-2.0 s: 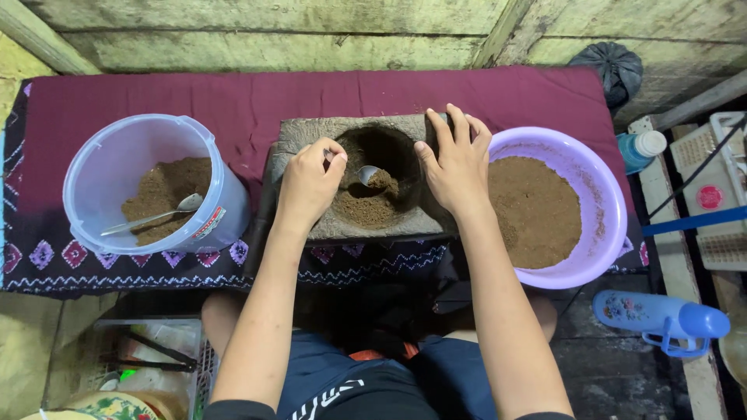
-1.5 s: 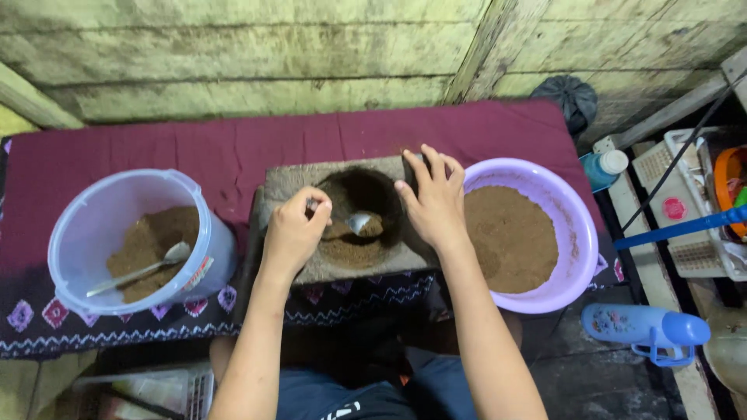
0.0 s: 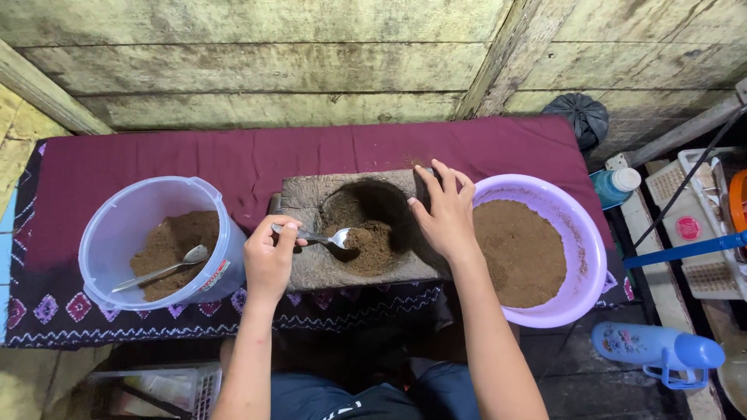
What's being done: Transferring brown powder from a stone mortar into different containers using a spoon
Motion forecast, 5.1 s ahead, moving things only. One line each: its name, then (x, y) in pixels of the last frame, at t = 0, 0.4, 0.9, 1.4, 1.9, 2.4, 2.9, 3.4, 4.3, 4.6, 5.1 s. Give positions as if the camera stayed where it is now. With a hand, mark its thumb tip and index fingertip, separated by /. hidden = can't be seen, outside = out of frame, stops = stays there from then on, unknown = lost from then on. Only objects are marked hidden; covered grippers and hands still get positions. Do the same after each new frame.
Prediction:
metal spoon: (319, 238) (319, 238) (344, 219) (448, 215) (485, 224) (492, 223) (485, 211) (359, 210) (339, 216) (344, 212) (340, 218)
left hand: (293, 224)/(300, 226) (295, 226)/(301, 229) (310, 209)/(315, 213) (421, 199)/(424, 204) (468, 214)/(473, 214) (476, 224)/(486, 222) (447, 203)/(457, 202) (337, 222)/(348, 215) (332, 213)/(327, 216) (336, 213)/(337, 212) (339, 218)/(338, 224)
right hand: (414, 203)/(418, 170) (413, 202)/(417, 171) (446, 188)/(425, 170) (508, 204)/(468, 185) (537, 252)/(540, 231) (543, 254)/(543, 236) (542, 248)/(536, 232) (416, 200)/(422, 179) (404, 202)/(418, 178) stops

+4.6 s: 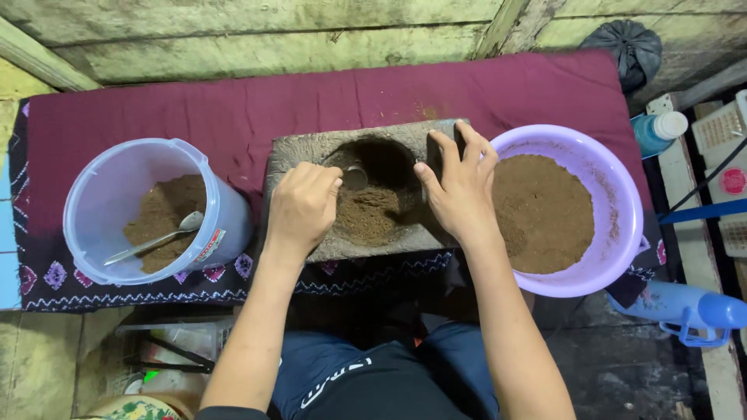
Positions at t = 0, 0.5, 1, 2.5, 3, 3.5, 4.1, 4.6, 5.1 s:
metal spoon: (349, 177) (344, 185) (339, 193) (327, 195) (328, 201) (329, 195) stops
left hand: (339, 179)/(340, 176) (344, 184)/(343, 189) (334, 178)/(324, 183) (303, 210)/(303, 209) (302, 209)/(309, 206) (297, 216)/(310, 204) (305, 221)/(317, 200) (298, 202)/(310, 199) (305, 205)/(313, 201)

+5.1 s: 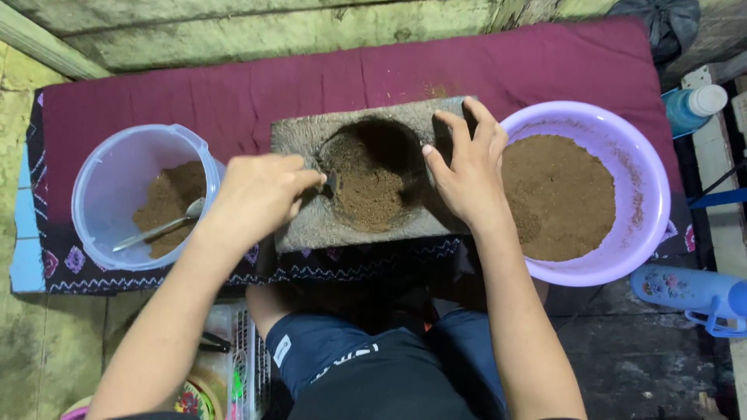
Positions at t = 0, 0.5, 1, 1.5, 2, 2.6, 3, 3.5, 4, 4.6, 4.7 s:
metal spoon: (329, 182) (330, 183) (330, 181) (325, 178) (328, 177) (321, 188) (334, 181) (313, 187) (334, 187) (336, 187) (347, 177)
left hand: (301, 194)/(309, 189) (301, 198)/(305, 199) (301, 196)/(312, 191) (300, 181)/(305, 180) (304, 167)/(315, 165) (294, 200)/(306, 195) (312, 181)/(323, 174) (289, 199)/(301, 190) (316, 205)/(328, 189) (317, 203)/(329, 189) (324, 188)/(339, 181)

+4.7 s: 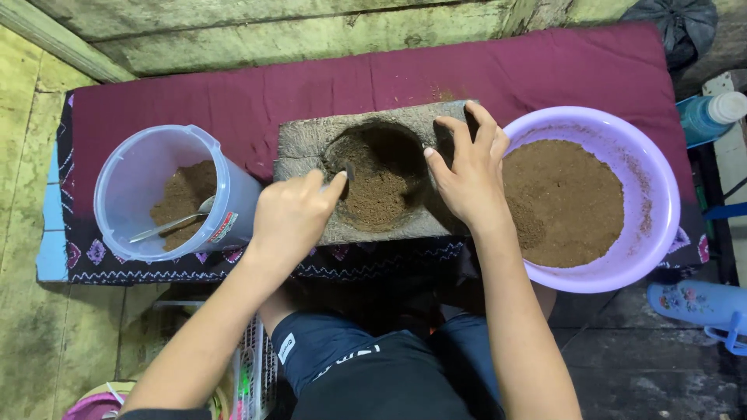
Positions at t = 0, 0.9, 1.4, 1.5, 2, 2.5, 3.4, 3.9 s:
metal spoon: (347, 177) (348, 190) (373, 177) (376, 179) (361, 156) (365, 183) (332, 178) (380, 159)
left hand: (324, 188)/(339, 181) (326, 198)/(330, 194) (358, 175)/(360, 174) (364, 175)/(366, 176) (340, 157)/(338, 164) (346, 189)/(344, 187) (306, 171)/(303, 178) (356, 144)/(347, 152)
right hand: (429, 152)/(440, 122) (431, 151)/(441, 121) (428, 153)/(437, 123) (429, 152)/(438, 122) (429, 150)/(438, 120) (428, 151)/(438, 121) (426, 137)/(418, 115) (465, 133)/(418, 117)

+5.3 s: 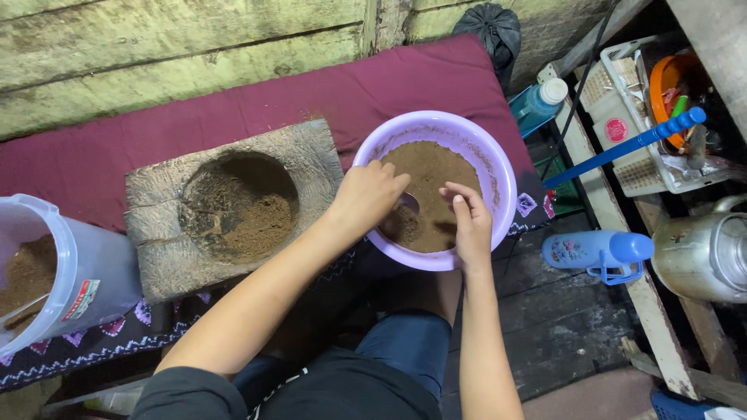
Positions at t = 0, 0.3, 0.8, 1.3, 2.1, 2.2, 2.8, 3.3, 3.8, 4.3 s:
metal spoon: (404, 199) (381, 170) (180, 202) (220, 204) (216, 183) (223, 188) (225, 176) (248, 199) (237, 211) (188, 214)
left hand: (393, 184)/(397, 185) (335, 191)/(347, 164) (145, 215)/(152, 219) (205, 197)/(211, 192) (189, 191)/(194, 185) (203, 201)/(203, 197) (200, 189)/(208, 181) (226, 203)/(227, 205) (213, 210)/(215, 218) (156, 209)/(156, 216)
right hand: (457, 198)/(448, 184) (443, 188)/(432, 174) (313, 179)/(293, 173) (277, 180)/(262, 178) (279, 179)/(264, 177) (279, 179)/(264, 177) (287, 177)/(268, 175) (285, 175)/(267, 172) stops

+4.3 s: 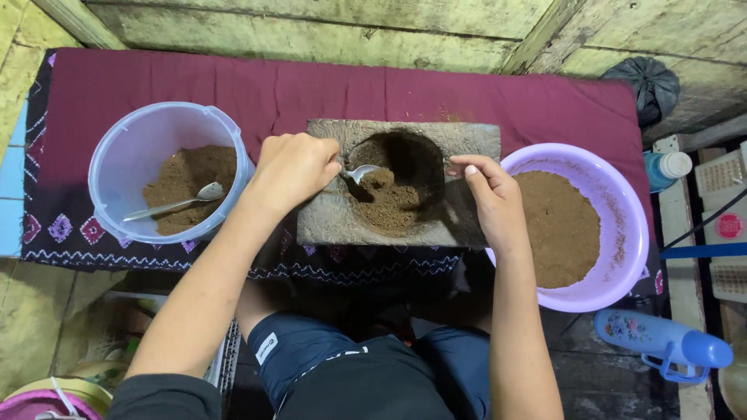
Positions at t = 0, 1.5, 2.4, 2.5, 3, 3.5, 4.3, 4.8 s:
metal spoon: (353, 174) (485, 174) (533, 222) (534, 223) (416, 155) (407, 160) (407, 198) (418, 203)
left hand: (331, 161)/(324, 167) (474, 146)/(460, 147) (524, 199)/(525, 200) (523, 201)/(524, 199) (379, 163)/(378, 164) (378, 181)/(394, 166) (396, 192)/(404, 190) (402, 199)/(412, 196)
right hand: (469, 169)/(452, 157) (537, 169)/(499, 142) (610, 247)/(593, 225) (607, 247)/(592, 225) (586, 194)/(579, 169) (453, 160)/(456, 141) stops

